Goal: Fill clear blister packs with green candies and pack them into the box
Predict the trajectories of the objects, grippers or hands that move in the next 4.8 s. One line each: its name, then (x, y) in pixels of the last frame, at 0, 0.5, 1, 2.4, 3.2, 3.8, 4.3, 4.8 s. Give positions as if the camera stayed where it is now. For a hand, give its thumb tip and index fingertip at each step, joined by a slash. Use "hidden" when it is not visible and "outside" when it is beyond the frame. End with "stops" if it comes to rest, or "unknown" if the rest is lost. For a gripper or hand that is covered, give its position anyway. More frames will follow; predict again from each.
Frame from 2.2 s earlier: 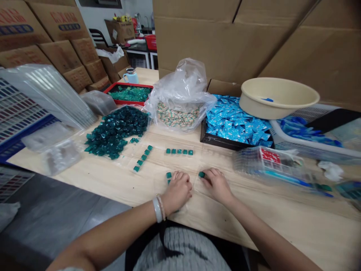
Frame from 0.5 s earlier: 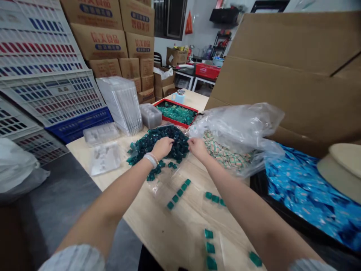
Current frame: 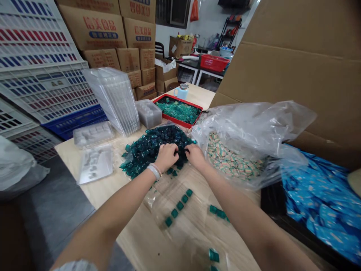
square green candy: hidden (203, 171) (252, 230) outside outside stops
left hand: (176, 153)/(178, 152) (207, 176)/(207, 175) (281, 254)/(272, 249) outside outside outside (246, 204)/(233, 206) (193, 157)/(197, 149)
right hand: (187, 152)/(183, 150) (209, 174)/(208, 172) (273, 252)/(265, 254) outside outside outside outside (276, 240)/(278, 231)

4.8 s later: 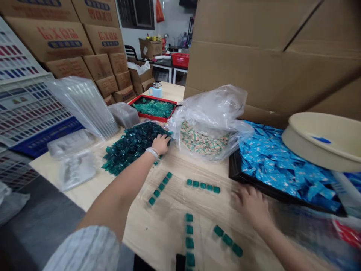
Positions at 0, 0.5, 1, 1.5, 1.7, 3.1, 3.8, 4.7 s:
square green candy: hidden hidden hidden (174, 148) (196, 176) (236, 201) (244, 207) (235, 203)
square green candy: hidden hidden hidden hidden (187, 172) (230, 195) hidden (245, 208)
square green candy: hidden (172, 158) (182, 172) stops
left hand: (168, 145)/(171, 138) (167, 151)/(167, 150) (148, 147)/(145, 146) (162, 152)/(160, 157) (193, 174)/(189, 174) (233, 195)/(229, 198) (239, 207)/(237, 205) (187, 172)/(191, 168)
right hand: (235, 193)/(238, 187) (185, 155)/(182, 153) (173, 142)/(169, 142) (173, 149)/(175, 147) (197, 176)/(197, 173) (234, 204)/(233, 199) (247, 210)/(241, 209) (252, 214)/(245, 206)

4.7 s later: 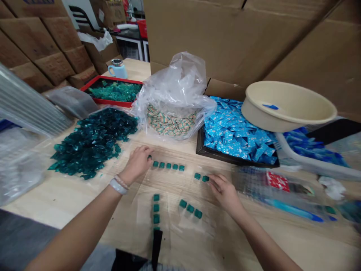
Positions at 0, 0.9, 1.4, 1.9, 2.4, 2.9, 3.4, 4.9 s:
square green candy: (150, 157) (214, 177) (211, 179) (209, 178) (204, 182) (215, 184) (210, 180) hidden
left hand: (151, 158)/(156, 152) (202, 185)/(208, 181) (212, 184)/(213, 186) (195, 180)/(201, 178) (204, 189)/(209, 177) (210, 183)/(214, 183) (211, 184)/(213, 185) (136, 143)/(138, 144)
right hand: (209, 183)/(205, 177) (219, 180)/(217, 176) (215, 180)/(214, 178) (212, 181)/(208, 177) (214, 191)/(207, 181) (221, 187)/(217, 185) (216, 185)/(211, 181) (136, 144)/(130, 141)

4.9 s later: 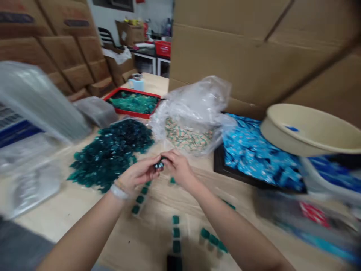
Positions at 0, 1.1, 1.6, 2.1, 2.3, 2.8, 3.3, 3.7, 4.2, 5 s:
square green candy: (160, 163) (240, 218) (238, 221) (237, 228) (238, 231) (241, 236) (255, 221) (247, 215) stops
square green candy: hidden hidden hidden (233, 227) hidden hidden hidden (200, 204) outside outside
left hand: (162, 159)/(163, 160) (250, 224)/(243, 216) (247, 226)/(246, 223) (253, 236)/(245, 229) (256, 244)/(248, 236) (258, 246)/(252, 244) (245, 225)/(241, 219) (193, 203)/(189, 192) outside (208, 237)/(204, 220)
right hand: (163, 160)/(157, 156) (255, 229)/(248, 220) (250, 229)/(246, 224) (249, 236)/(241, 226) (247, 237)/(242, 232) (258, 250)/(251, 236) (266, 231)/(258, 224) (257, 225)/(251, 212) outside outside

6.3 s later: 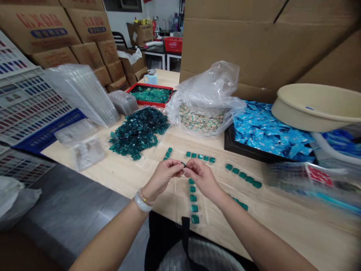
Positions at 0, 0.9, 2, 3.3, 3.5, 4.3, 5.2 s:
clear blister tray for green candies: (232, 209) (232, 209) (232, 209) (232, 209) (232, 209) (232, 209) (264, 229)
square green candy: (183, 165) (253, 192) (313, 219) (267, 216) (268, 217) (277, 227) hidden
left hand: (186, 166)/(185, 169) (245, 190)/(236, 191) (301, 222)/(291, 215) (253, 198)/(252, 204) (269, 208)/(267, 213) unknown
right hand: (182, 168)/(185, 168) (237, 192)/(234, 198) (288, 218)/(280, 207) (262, 219)/(257, 212) (268, 215)/(268, 195) (146, 116)/(144, 97) (292, 262)/(279, 238)

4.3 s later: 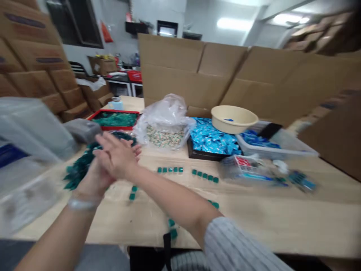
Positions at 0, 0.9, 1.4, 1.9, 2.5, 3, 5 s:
clear blister tray for green candies: (204, 206) (227, 218) (274, 189) (258, 168) (271, 163) (290, 205) (272, 221)
clear blister tray for green candies: (205, 176) (205, 176) (205, 176) (205, 176) (205, 176) (205, 176) (245, 164)
blister pack with red candies and blue pen: (249, 169) (249, 169) (249, 169) (249, 169) (265, 164) (282, 203) (272, 219)
right hand: (112, 144)/(110, 129) (247, 236)/(236, 220) (309, 191)/(296, 186) (274, 165)/(266, 167) (289, 160)/(286, 159) (308, 192)/(295, 183) (281, 163)/(268, 162)

